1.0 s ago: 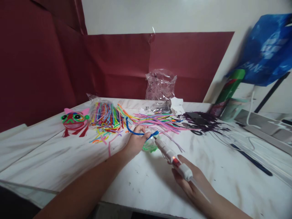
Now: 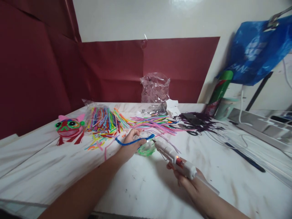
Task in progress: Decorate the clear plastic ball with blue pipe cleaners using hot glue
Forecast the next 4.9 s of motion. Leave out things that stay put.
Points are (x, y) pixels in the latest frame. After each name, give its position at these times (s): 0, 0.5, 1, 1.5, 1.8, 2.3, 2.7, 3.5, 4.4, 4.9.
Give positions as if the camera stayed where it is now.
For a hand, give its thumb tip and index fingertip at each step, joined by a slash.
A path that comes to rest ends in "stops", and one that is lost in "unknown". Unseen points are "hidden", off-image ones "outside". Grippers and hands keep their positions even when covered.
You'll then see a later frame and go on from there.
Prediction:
white hot glue gun: (177, 161) (195, 151) (181, 159) (181, 159) (182, 159) (182, 160) (182, 160) (183, 160) (182, 161) (179, 164)
blue pipe cleaner: (133, 142) (163, 160) (159, 168) (159, 167) (159, 168) (158, 169) (159, 167) (162, 166) (161, 166) (157, 170)
left hand: (146, 140)/(138, 137) (147, 144)/(139, 137) (148, 147)/(141, 138) (148, 147)/(141, 138) (148, 147)/(142, 139) (148, 147)/(142, 139) (148, 147)/(142, 139) (149, 147)/(142, 139) (150, 147)/(142, 139) (148, 149)/(144, 140)
right hand: (175, 170)/(170, 169) (188, 157)/(180, 158) (178, 168)/(172, 169) (179, 169)/(172, 170) (180, 169)/(173, 170) (180, 170)/(173, 171) (180, 170)/(173, 172) (180, 169)/(174, 171) (179, 172)/(172, 173) (177, 175)/(174, 177)

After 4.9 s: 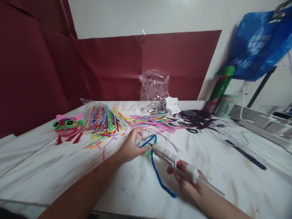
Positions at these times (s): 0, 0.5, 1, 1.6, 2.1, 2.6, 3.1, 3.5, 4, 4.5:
white hot glue gun: (177, 163) (178, 162) (180, 160) (188, 148) (186, 145) stops
blue pipe cleaner: (155, 168) (157, 164) (161, 163) (151, 159) (143, 163) (146, 163) (145, 164) (141, 165) (142, 162) (135, 148)
left hand: (146, 148)/(142, 138) (147, 148)/(142, 139) (147, 147)/(142, 138) (142, 148)/(142, 134) (144, 151)/(143, 136) (144, 153)/(144, 137) (145, 154)/(146, 138) (145, 152)/(146, 137) (147, 153)/(147, 137) (148, 146)/(144, 148)
right hand: (175, 174)/(172, 176) (176, 174)/(173, 176) (176, 172)/(173, 174) (196, 155)/(195, 155) (161, 140)/(163, 139) (155, 142)/(157, 139) (156, 144)/(157, 139) stops

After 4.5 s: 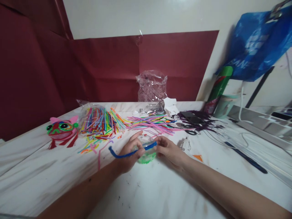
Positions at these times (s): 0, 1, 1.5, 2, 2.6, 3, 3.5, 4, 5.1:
blue pipe cleaner: (131, 153) (137, 154) (138, 151) (136, 148) (140, 150) (137, 151) (139, 150) (137, 145) (135, 153)
left hand: (144, 150)/(140, 152) (144, 154)/(141, 155) (149, 153)/(145, 134) (145, 146)/(144, 134) (147, 148)/(146, 134) (148, 151)/(147, 135) (147, 148)/(147, 134) (143, 143)/(142, 130) (142, 153)/(140, 134)
right hand: (153, 149)/(155, 143) (151, 149)/(152, 139) (153, 144)/(153, 143) (152, 146)/(151, 146) (151, 146)/(152, 146) (151, 149)/(152, 147) (152, 148)/(152, 146) (157, 137)/(155, 136) (143, 145)/(144, 138)

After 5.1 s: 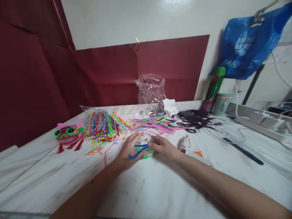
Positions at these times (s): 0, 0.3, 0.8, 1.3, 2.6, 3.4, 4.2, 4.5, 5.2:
blue pipe cleaner: (139, 151) (139, 149) (140, 145) (140, 144) (140, 144) (141, 146) (136, 140) (138, 140) (144, 159)
left hand: (145, 151)/(142, 134) (146, 149)/(143, 133) (145, 145)/(143, 133) (144, 143)/(143, 133) (144, 144)/(143, 133) (147, 148)/(145, 134) (143, 141)/(141, 135) (144, 143)/(141, 142) (143, 146)/(140, 139)
right hand: (146, 143)/(146, 138) (147, 142)/(146, 139) (147, 143)/(147, 140) (148, 144)/(148, 141) (148, 145)/(148, 140) (148, 144)/(149, 139) (151, 143)/(152, 145) unknown

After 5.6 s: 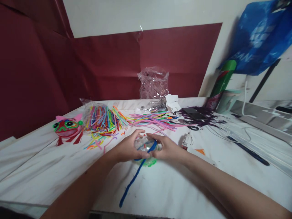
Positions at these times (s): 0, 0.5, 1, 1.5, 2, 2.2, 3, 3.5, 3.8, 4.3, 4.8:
clear plastic ball with green trim: (146, 150) (143, 146) (146, 143) (146, 145) (145, 146) (145, 145) (144, 146) (139, 143) (137, 138) (139, 148) (141, 147)
blue pipe cleaner: (141, 166) (140, 159) (146, 159) (146, 160) (144, 161) (145, 161) (147, 158) (140, 150) (132, 139) (144, 151) (149, 139)
left hand: (147, 156)/(145, 135) (143, 143)/(141, 131) (147, 147)/(142, 129) (147, 152)/(143, 132) (146, 154)/(143, 133) (147, 150)/(142, 133) (146, 140)/(140, 135) (137, 133)/(135, 136) (130, 127)/(135, 131) (140, 135)/(139, 134) (140, 136)/(139, 135)
right hand: (150, 154)/(144, 137) (150, 146)/(146, 131) (150, 144)/(149, 133) (150, 146)/(151, 138) (150, 142)/(152, 137) (151, 141)/(151, 136) (146, 149)/(144, 133) (157, 131)/(155, 122) (174, 137)/(171, 133) (148, 152)/(138, 147) (146, 139)/(147, 140)

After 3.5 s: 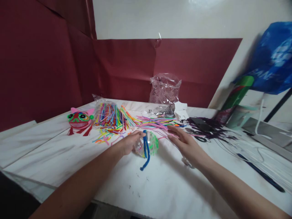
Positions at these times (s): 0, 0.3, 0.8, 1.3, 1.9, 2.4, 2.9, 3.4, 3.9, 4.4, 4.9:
white hot glue gun: (188, 162) (188, 162) (188, 162) (188, 162) (188, 162) (202, 158) (181, 167) (171, 153) (172, 153) (174, 158) (173, 154)
blue pipe cleaner: (147, 151) (141, 139) (152, 152) (158, 141) (153, 141) (153, 136) (155, 141) stops
left hand: (146, 134)/(143, 137) (139, 127)/(144, 132) (150, 136)/(147, 135) (149, 137)/(147, 136) (146, 133)/(142, 128) (144, 131)/(141, 130) (146, 133)/(142, 131) stops
right hand: (167, 135)/(165, 126) (184, 144)/(180, 140) (156, 154)/(148, 147) (155, 140)/(156, 142) (201, 148)/(197, 144) (208, 169)/(200, 158) (184, 175)/(173, 168) (173, 166)/(172, 165) (170, 165)/(168, 166) (172, 170)/(172, 172) (172, 166)/(172, 169)

